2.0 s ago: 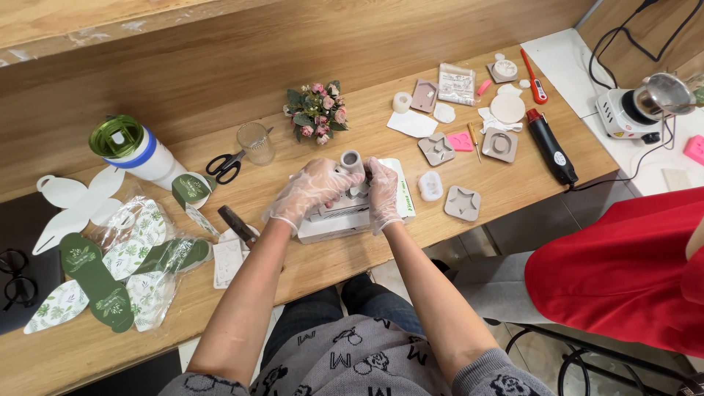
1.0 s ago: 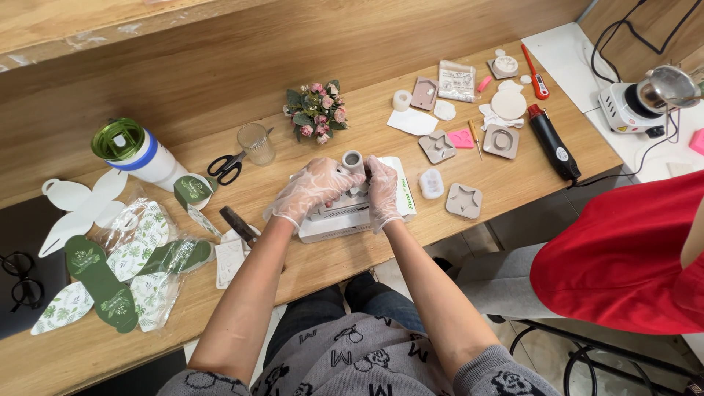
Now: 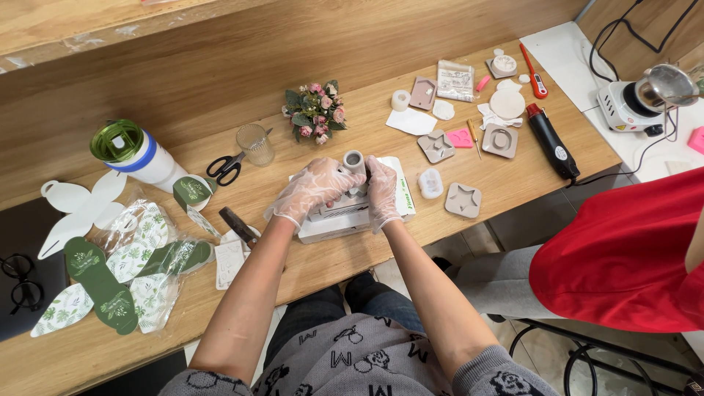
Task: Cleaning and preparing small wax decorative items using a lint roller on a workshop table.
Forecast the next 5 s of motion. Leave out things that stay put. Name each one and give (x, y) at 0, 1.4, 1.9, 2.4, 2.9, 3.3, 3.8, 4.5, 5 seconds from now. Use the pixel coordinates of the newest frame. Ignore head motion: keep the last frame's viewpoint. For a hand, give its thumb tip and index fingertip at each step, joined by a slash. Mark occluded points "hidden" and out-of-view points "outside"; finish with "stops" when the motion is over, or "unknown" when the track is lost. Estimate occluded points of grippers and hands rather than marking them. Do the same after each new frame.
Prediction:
white handheld mini air blower: (350, 167) (345, 168) (344, 168) (344, 166) (343, 165) (341, 164) (336, 162) (333, 167) (331, 171)
left hand: (355, 182)/(345, 190) (352, 185)/(337, 193) (352, 185)/(335, 190) (351, 182)/(334, 189) (350, 182)/(333, 188) (347, 180)/(332, 189) (340, 177)/(325, 183) (338, 181)/(321, 188) (324, 188)/(318, 192)

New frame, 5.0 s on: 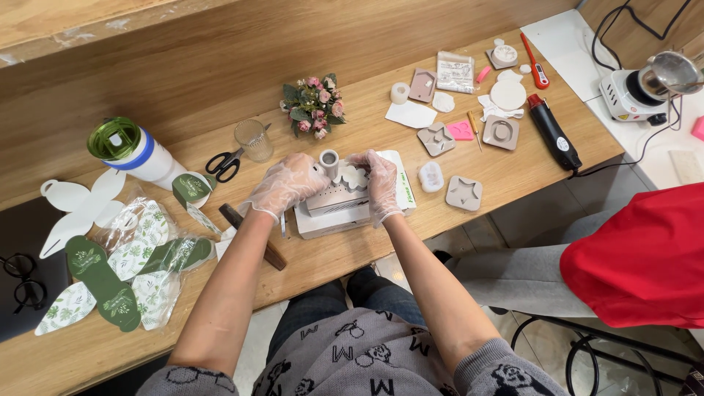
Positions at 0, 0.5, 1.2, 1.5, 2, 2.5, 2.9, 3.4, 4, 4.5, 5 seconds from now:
white handheld mini air blower: (327, 166) (330, 165) (346, 162) (354, 164) (358, 169) (338, 159) (326, 164) (323, 165) (353, 163) (357, 166) (324, 157)
left hand: (320, 183)/(314, 187) (323, 179)/(317, 184) (343, 177)/(333, 180) (351, 181)/(340, 182) (361, 182)/(348, 182) (337, 175)/(326, 177) (323, 176)/(312, 187) (321, 179)/(312, 186) (349, 176)/(339, 182) (358, 182)/(348, 188) (322, 172)/(314, 180)
right hand: (364, 157)/(349, 157) (363, 157)/(349, 157) (366, 154)/(352, 159) (370, 152)/(359, 163) (369, 148)/(361, 165) (365, 155)/(348, 157) (363, 156)/(347, 157) (364, 155)/(347, 157) (368, 152)/(354, 157) (371, 150)/(358, 160) (363, 156)/(347, 157)

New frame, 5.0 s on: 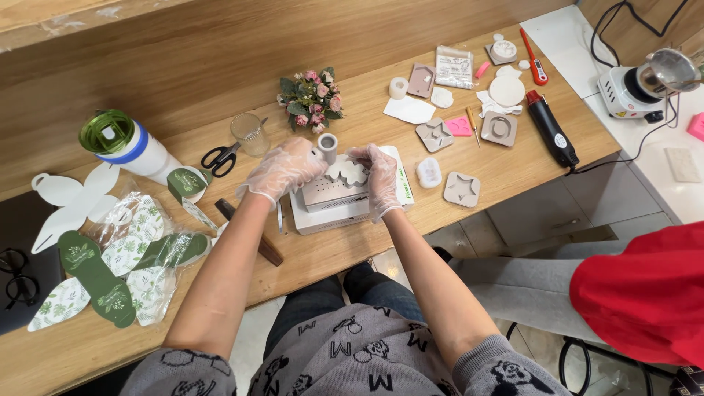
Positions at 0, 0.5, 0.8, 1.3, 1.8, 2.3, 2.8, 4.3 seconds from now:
white handheld mini air blower: (324, 151) (320, 159) (337, 158) (354, 164) (336, 156) (321, 163) (347, 169) (343, 172)
left hand: (322, 165)/(314, 174) (318, 178)/(309, 182) (334, 170)/(323, 179) (357, 175)/(343, 185) (335, 169)/(324, 180) (316, 179)/(307, 188) (346, 188)/(335, 191) (342, 185)/(332, 190)

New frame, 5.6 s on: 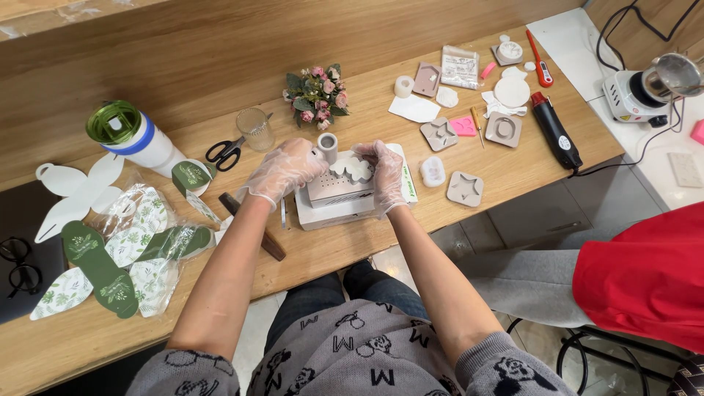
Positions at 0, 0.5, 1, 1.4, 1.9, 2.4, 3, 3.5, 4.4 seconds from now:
white handheld mini air blower: (324, 151) (354, 156) (361, 157) (361, 157) (363, 158) (348, 153) (329, 154) (337, 155) (359, 158)
left hand: (323, 170)/(313, 177) (354, 172)/(340, 175) (356, 175)/(346, 180) (356, 176)/(347, 179) (358, 172)/(348, 177) (343, 167)/(336, 175) (326, 166)/(313, 181) (334, 167)/(322, 176) (360, 170)/(346, 176)
right hand: (375, 142)/(355, 146) (375, 142)/(361, 149) (376, 139)/(367, 153) (376, 141)/(368, 154) (376, 139)/(368, 152) (373, 142)/(357, 147) (374, 143)/(356, 146) (376, 142)/(357, 146) (374, 142)/(365, 151)

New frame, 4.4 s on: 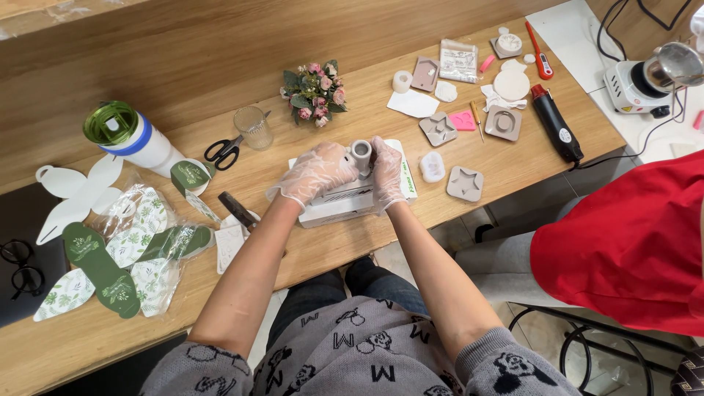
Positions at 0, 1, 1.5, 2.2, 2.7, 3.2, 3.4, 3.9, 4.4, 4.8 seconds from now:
white handheld mini air blower: (357, 156) (345, 152) (336, 148) (332, 152) (352, 155) (354, 155) (347, 152) (344, 152) (324, 153) (342, 153)
left hand: (358, 168)/(344, 174) (346, 165)/(333, 170) (336, 161)/(326, 173) (333, 166)/(322, 176) (351, 170)/(338, 175) (353, 169)/(340, 175) (345, 166)/(333, 172) (344, 164)/(334, 172) (320, 167)/(310, 176) (339, 169)/(330, 174)

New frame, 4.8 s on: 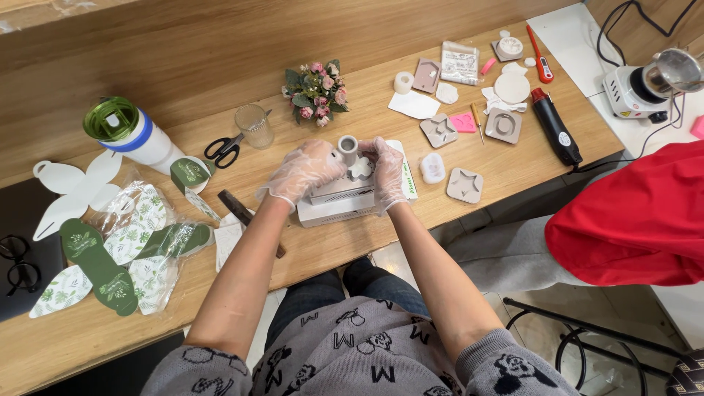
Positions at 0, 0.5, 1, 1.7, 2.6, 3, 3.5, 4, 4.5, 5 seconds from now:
white handheld mini air blower: (344, 153) (355, 153) (322, 167) (323, 165) (378, 168) (394, 150) (371, 148) (391, 151) (400, 146) (342, 177)
left hand: (342, 169)/(332, 174) (357, 170)/(344, 182) (327, 167)/(328, 166) (334, 159)/(330, 160) (327, 181)/(326, 172) (325, 189)/(328, 183) (325, 194)/(328, 190) (333, 199)/(337, 195) (343, 202)/(346, 196) (323, 167)/(351, 160)
right hand: (373, 140)/(357, 143) (376, 139)/(362, 147) (376, 137)/(357, 141) (375, 151)/(374, 137) (372, 195)/(370, 183) (382, 185)/(389, 167) (377, 171)/(376, 160) (397, 175)/(395, 168) (400, 177)/(399, 169) (346, 211)/(355, 165)

